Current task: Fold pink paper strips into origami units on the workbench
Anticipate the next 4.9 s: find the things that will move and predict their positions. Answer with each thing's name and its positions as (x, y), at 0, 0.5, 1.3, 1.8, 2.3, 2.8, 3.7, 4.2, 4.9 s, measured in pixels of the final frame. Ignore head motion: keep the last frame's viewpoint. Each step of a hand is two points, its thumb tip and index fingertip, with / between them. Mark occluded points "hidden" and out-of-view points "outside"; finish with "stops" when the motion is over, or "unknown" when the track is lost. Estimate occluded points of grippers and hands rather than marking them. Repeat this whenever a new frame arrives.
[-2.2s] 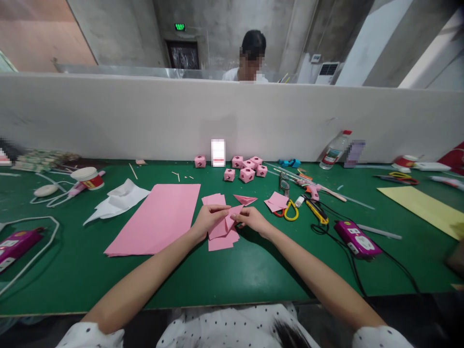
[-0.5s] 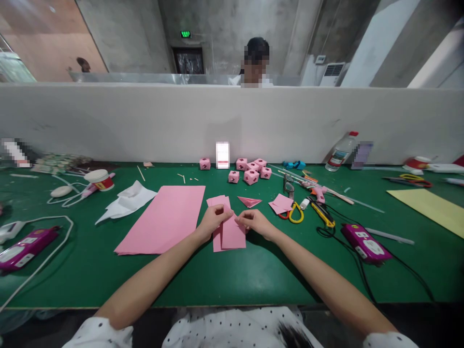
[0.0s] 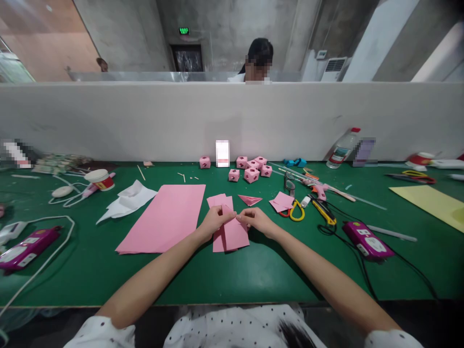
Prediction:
creased pink paper strip: (235, 230) (234, 227) (236, 230) (238, 231) (233, 230) (238, 232) (240, 234) (241, 235) (245, 238)

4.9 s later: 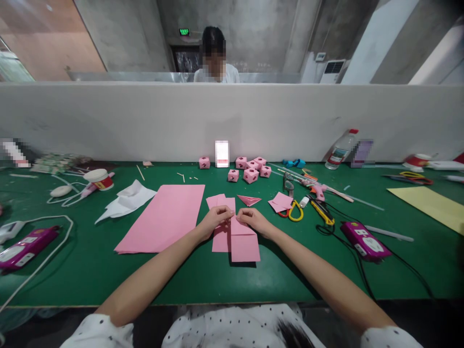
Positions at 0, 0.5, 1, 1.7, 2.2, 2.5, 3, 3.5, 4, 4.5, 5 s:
creased pink paper strip: (244, 238) (242, 238) (242, 238) (246, 242) (246, 240) (245, 239) (246, 239) (247, 239) (246, 238) (245, 240) (228, 219)
left hand: (236, 212)/(231, 218) (236, 213)/(231, 218) (234, 213)/(236, 214) (237, 216)/(234, 218) (237, 215)/(233, 217) (237, 216)/(233, 218) (238, 217)/(235, 219) (236, 215)/(231, 218) (236, 214)/(230, 218) (237, 217)/(231, 221) (218, 197)/(212, 202)

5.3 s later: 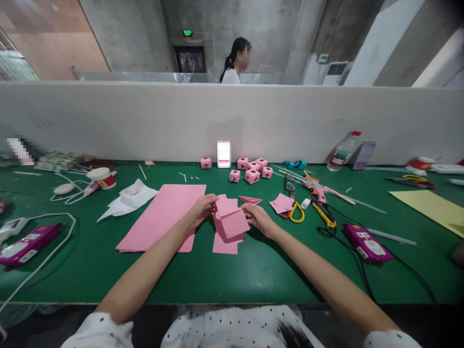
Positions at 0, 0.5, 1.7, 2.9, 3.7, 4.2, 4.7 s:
creased pink paper strip: (231, 217) (243, 232) (243, 230) (232, 233) (236, 229) (240, 234) (239, 227)
left hand: (220, 197)/(216, 202) (232, 219)/(232, 221) (226, 212)/(224, 216) (227, 217)/(222, 221) (227, 217)/(226, 219) (228, 222)/(226, 225) (218, 218)/(217, 219)
right hand: (243, 206)/(242, 211) (236, 220)/(237, 224) (237, 218)/(242, 223) (240, 222)/(243, 223) (237, 219)/(241, 224) (235, 223)/(237, 228) (239, 217)/(242, 222)

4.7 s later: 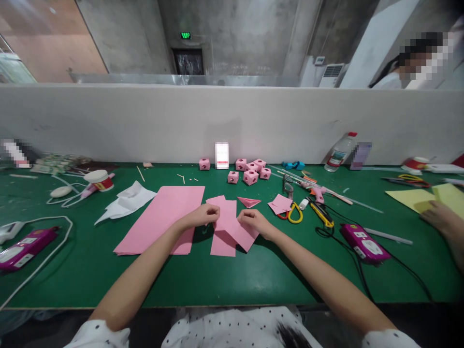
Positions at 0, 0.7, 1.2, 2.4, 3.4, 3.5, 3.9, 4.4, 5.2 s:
creased pink paper strip: (237, 228) (239, 224) (238, 224) (237, 221) (230, 221) (229, 222) (232, 217) stops
left hand: (217, 219)/(215, 221) (221, 211)/(218, 219) (220, 209)/(215, 214) (235, 223)/(238, 213) (230, 211)/(231, 212) (230, 212)/(232, 209) (232, 212)/(232, 203) (232, 214)/(233, 207) (230, 212)/(231, 207)
right hand: (237, 218)/(240, 223) (240, 213)/(243, 218) (240, 213)/(242, 218) (239, 214)/(236, 210) (237, 216)/(235, 215) (235, 219)/(235, 217) (238, 213)/(237, 215) (239, 211)/(238, 213) (240, 211)/(239, 209)

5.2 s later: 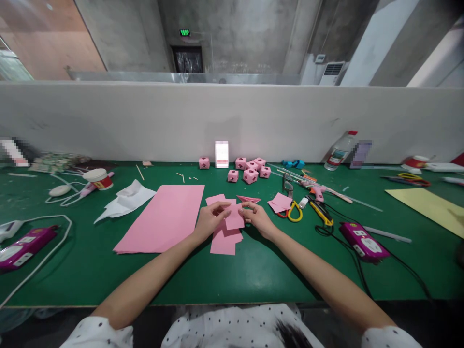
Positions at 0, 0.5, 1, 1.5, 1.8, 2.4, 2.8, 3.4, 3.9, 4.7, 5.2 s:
right hand: (239, 210)/(238, 207) (241, 208)/(238, 209) (239, 214)/(237, 215) (239, 217)/(239, 219) (237, 216)/(238, 218) (240, 210)/(239, 211) (241, 209)/(241, 210) (240, 211)/(239, 207) (239, 213)/(237, 212) (237, 212)/(237, 211) (236, 214)/(234, 213)

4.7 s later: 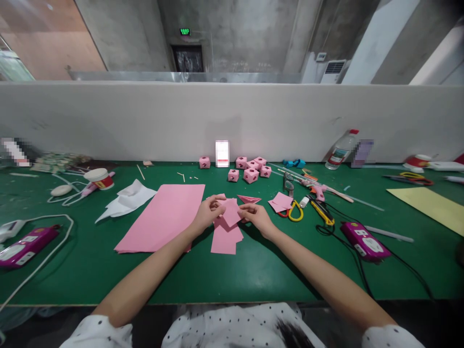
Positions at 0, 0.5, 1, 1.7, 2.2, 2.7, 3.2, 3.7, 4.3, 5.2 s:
creased pink paper strip: (231, 213) (231, 222) (232, 224) (230, 222) (230, 221) (230, 220) (231, 221) (231, 223) stops
left hand: (227, 209)/(227, 201) (232, 211)/(232, 214) (234, 213)/(234, 213) (232, 210)/(232, 211) (233, 211)/(232, 212) stops

